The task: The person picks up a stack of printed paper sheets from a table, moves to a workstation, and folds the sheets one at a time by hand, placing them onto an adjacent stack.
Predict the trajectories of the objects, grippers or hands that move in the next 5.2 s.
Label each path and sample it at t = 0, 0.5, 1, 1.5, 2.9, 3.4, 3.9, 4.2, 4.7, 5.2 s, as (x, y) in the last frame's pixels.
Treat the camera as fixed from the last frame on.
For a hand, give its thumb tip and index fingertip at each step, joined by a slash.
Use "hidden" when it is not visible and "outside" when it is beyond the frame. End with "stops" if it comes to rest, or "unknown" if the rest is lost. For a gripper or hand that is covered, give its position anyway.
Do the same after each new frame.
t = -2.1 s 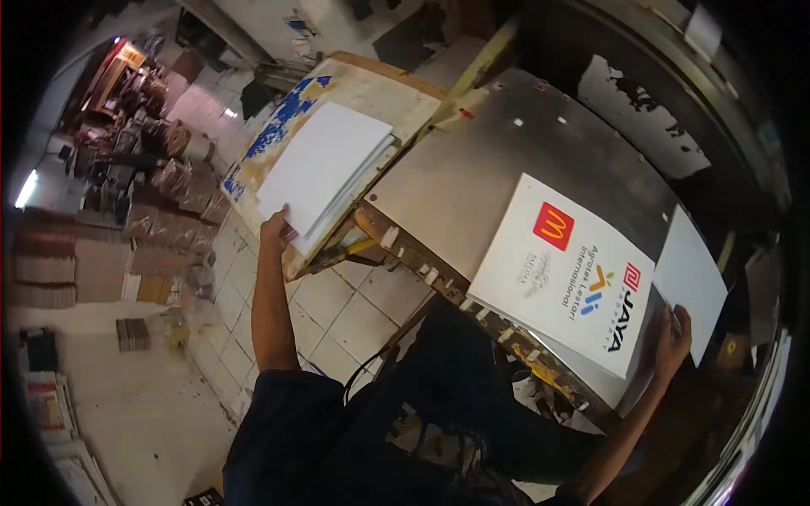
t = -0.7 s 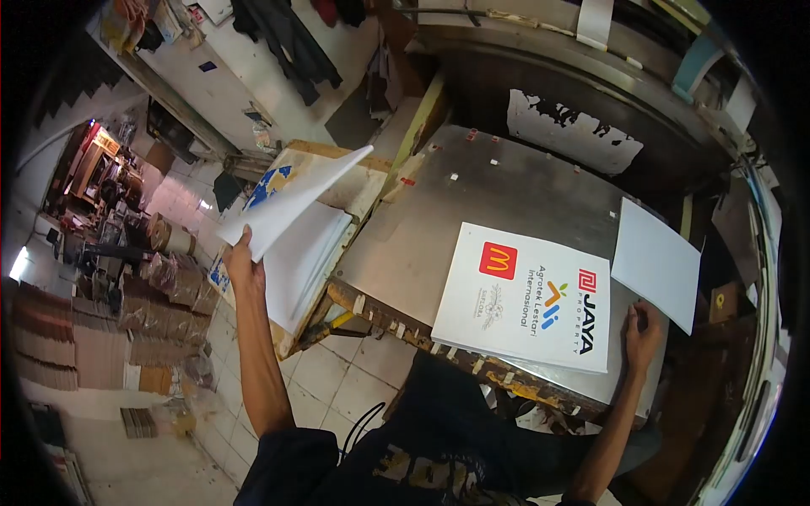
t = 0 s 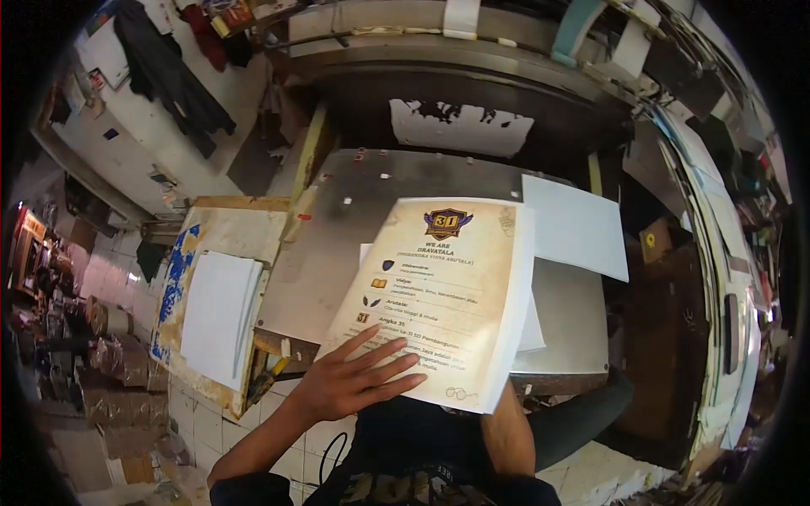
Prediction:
white sheet with cream crest print: (433, 301) (265, 229) (210, 308) (221, 294) (214, 310) stops
white paper sheet: (576, 228) (576, 228) (573, 226) (573, 230) (533, 353) (520, 350) (443, 337) (423, 339) (420, 346) (460, 251)
left hand: (395, 387)/(421, 374) (240, 308)/(241, 303) (194, 340)/(206, 340) (209, 299)/(183, 301) (483, 314)/(482, 313) (468, 343)/(473, 330) (363, 263)/(358, 261) (319, 309)/(337, 277) (319, 345)/(331, 323) (358, 271)/(351, 236)
right hand: (491, 236)/(441, 231) (430, 278)/(426, 245) (605, 264)/(622, 271) (630, 268)/(635, 275) (531, 348)/(538, 318) (492, 365)/(489, 316) (625, 323)/(617, 321) (650, 395)/(661, 381) (550, 320)/(554, 291) (563, 286)/(560, 275)

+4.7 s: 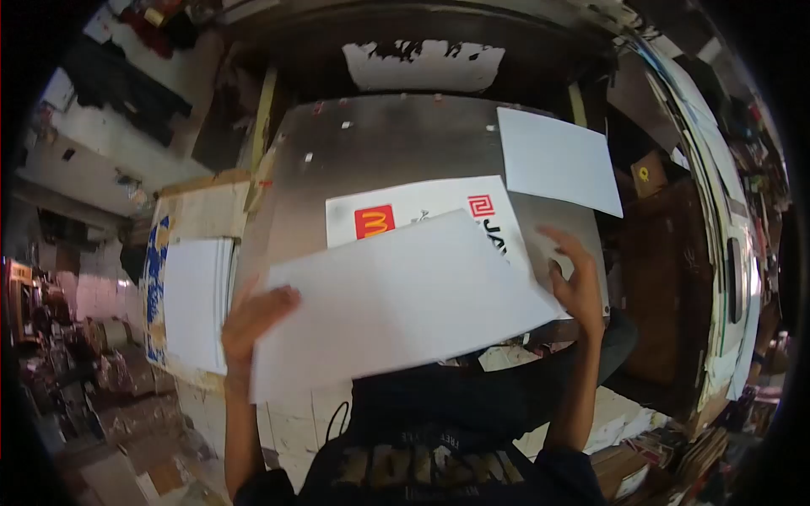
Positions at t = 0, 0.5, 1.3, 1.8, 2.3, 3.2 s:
white paper sheet: (402, 304) (415, 199) (412, 240) (412, 240) (423, 242) (428, 247)
left hand: (288, 321)/(297, 296) (311, 234)/(301, 195) (342, 322)/(330, 259) (343, 324)/(329, 260) (344, 321)/(332, 261) (345, 315)/(326, 253)
right hand: (543, 263)/(544, 231) (555, 225)/(550, 212) (516, 257)/(513, 259) (514, 258)/(512, 261) (513, 269)/(524, 264) (518, 274)/(540, 256)

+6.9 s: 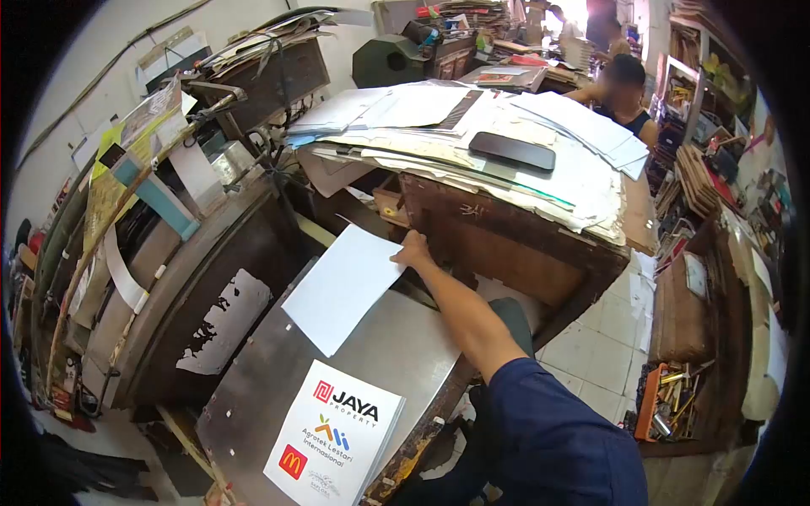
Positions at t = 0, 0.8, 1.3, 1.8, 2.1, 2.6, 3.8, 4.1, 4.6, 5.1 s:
white paper sheet: (344, 286) (351, 339) (355, 435) (370, 428) (359, 436) (354, 463) (309, 448) (310, 450) (313, 451) (317, 446)
left hand: outside/(209, 500) (251, 395)/(254, 377) (291, 447)/(289, 447) (319, 468)/(310, 465) (288, 460)/(281, 458) (270, 481)/(267, 476) outside/(298, 505) outside/(296, 505) outside/(301, 505) outside/(304, 505)
right hand: (391, 254)/(406, 240) (479, 285)/(480, 280) (377, 399)/(361, 380) (333, 468)/(294, 451) (312, 405)/(302, 403) (488, 336)/(463, 304) (348, 389)/(348, 382) (350, 387)/(348, 379) (367, 403)/(355, 380) (368, 405)/(361, 384)

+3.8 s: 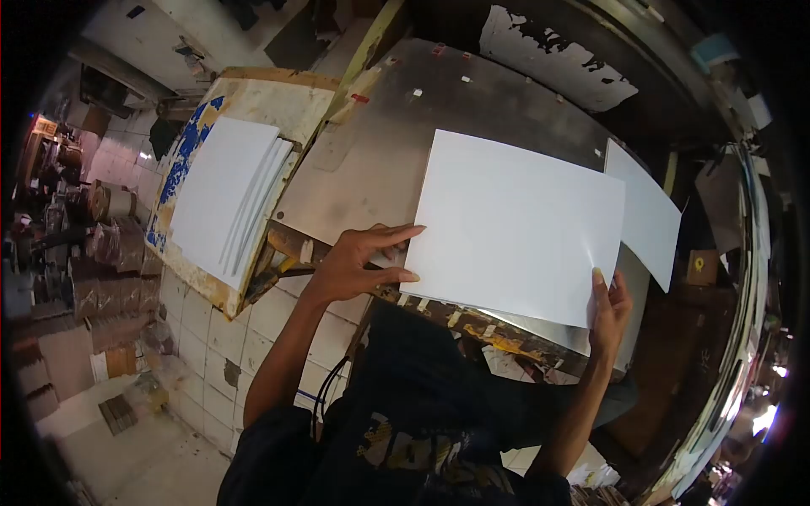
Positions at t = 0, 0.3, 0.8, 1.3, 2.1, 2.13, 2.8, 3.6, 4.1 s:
white paper sheet: (516, 228) (510, 227) (574, 245) (589, 256) (565, 249) (565, 248) (540, 243) (188, 141) (221, 188)
left hand: (411, 276)/(421, 225) (410, 281)/(422, 226) (408, 280)/(419, 228) (405, 279)/(415, 229) (425, 277)/(411, 250) (424, 277)/(410, 250) (427, 227)/(397, 224) (162, 214)/(160, 208) (203, 235)/(180, 248)
right hand: (597, 270)/(595, 262) (596, 270)/(595, 260) (588, 297)/(602, 274) (587, 300)/(597, 280) (465, 292)/(490, 288) (474, 294)/(499, 292) (582, 321)/(598, 323) (529, 337)/(532, 340) outside

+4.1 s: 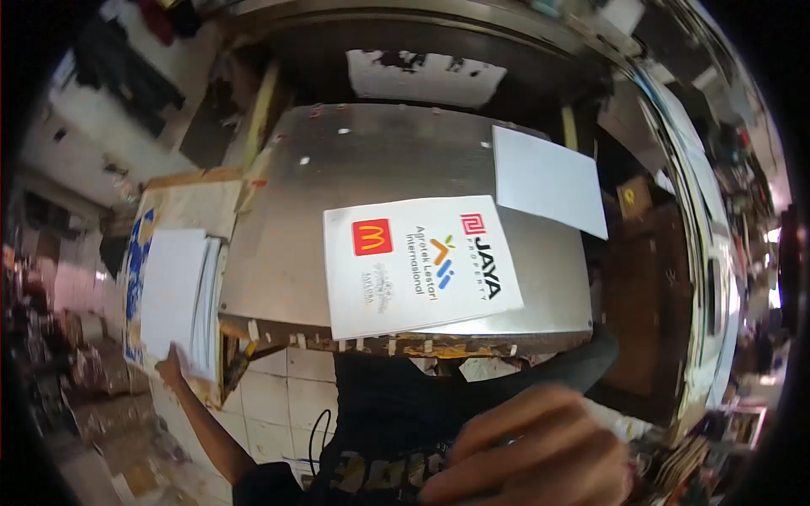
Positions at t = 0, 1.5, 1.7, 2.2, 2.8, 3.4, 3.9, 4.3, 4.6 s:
white paper sheet: (175, 293) (269, 315) stops
white paper sheet: (549, 180) (561, 261) (531, 310) (529, 330) (527, 320) (448, 292) (439, 289) stops
left hand: (172, 340)/(157, 357) (495, 197)/(490, 185) (509, 251)/(506, 239) (485, 299)/(487, 283) (486, 299)/(486, 290) (366, 241)/(357, 231) (356, 245)/(348, 233) stops
right hand: outside (652, 342)/(649, 334) (618, 350)/(635, 344) (508, 298)/(505, 267) (511, 315)/(509, 277) (649, 363)/(652, 362) (714, 308)/(740, 313) (713, 313)/(738, 311) (718, 318)/(755, 308)

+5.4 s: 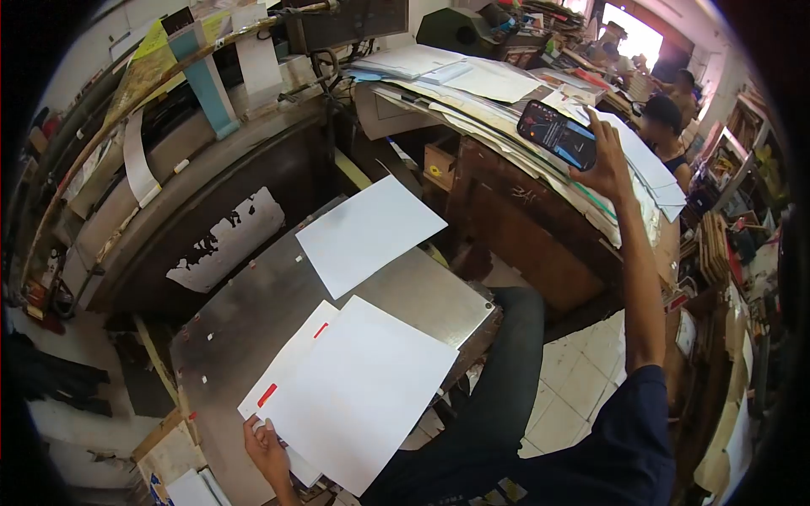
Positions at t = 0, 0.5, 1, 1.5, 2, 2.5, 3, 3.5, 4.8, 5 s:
white paper sheet: (356, 390) (355, 389) (362, 392) (364, 395) (241, 343) (286, 381) (294, 399) (293, 401) (311, 392) (313, 388)
black smartphone: (557, 134) (550, 130) (550, 131) (548, 134) hidden hidden hidden hidden (519, 190) (519, 190)
left hand: (267, 418)/(257, 412) (274, 423)/(250, 411) (305, 464)/(301, 437) (308, 464)/(301, 442) (200, 471)/(182, 464) (252, 445)/(229, 427) (300, 481)/(272, 456) (302, 480)/(273, 457) (294, 469)/(267, 455) (310, 471)/(306, 478)
right hand: (577, 158)/(589, 98) (573, 161)/(575, 91) (571, 162)/(577, 92) (568, 161)/(577, 93) (553, 156)/(574, 109) (347, 335)/(350, 317) (335, 348)/(335, 329) (330, 349)/(332, 334) (389, 353)/(381, 323) (337, 409)/(342, 394)

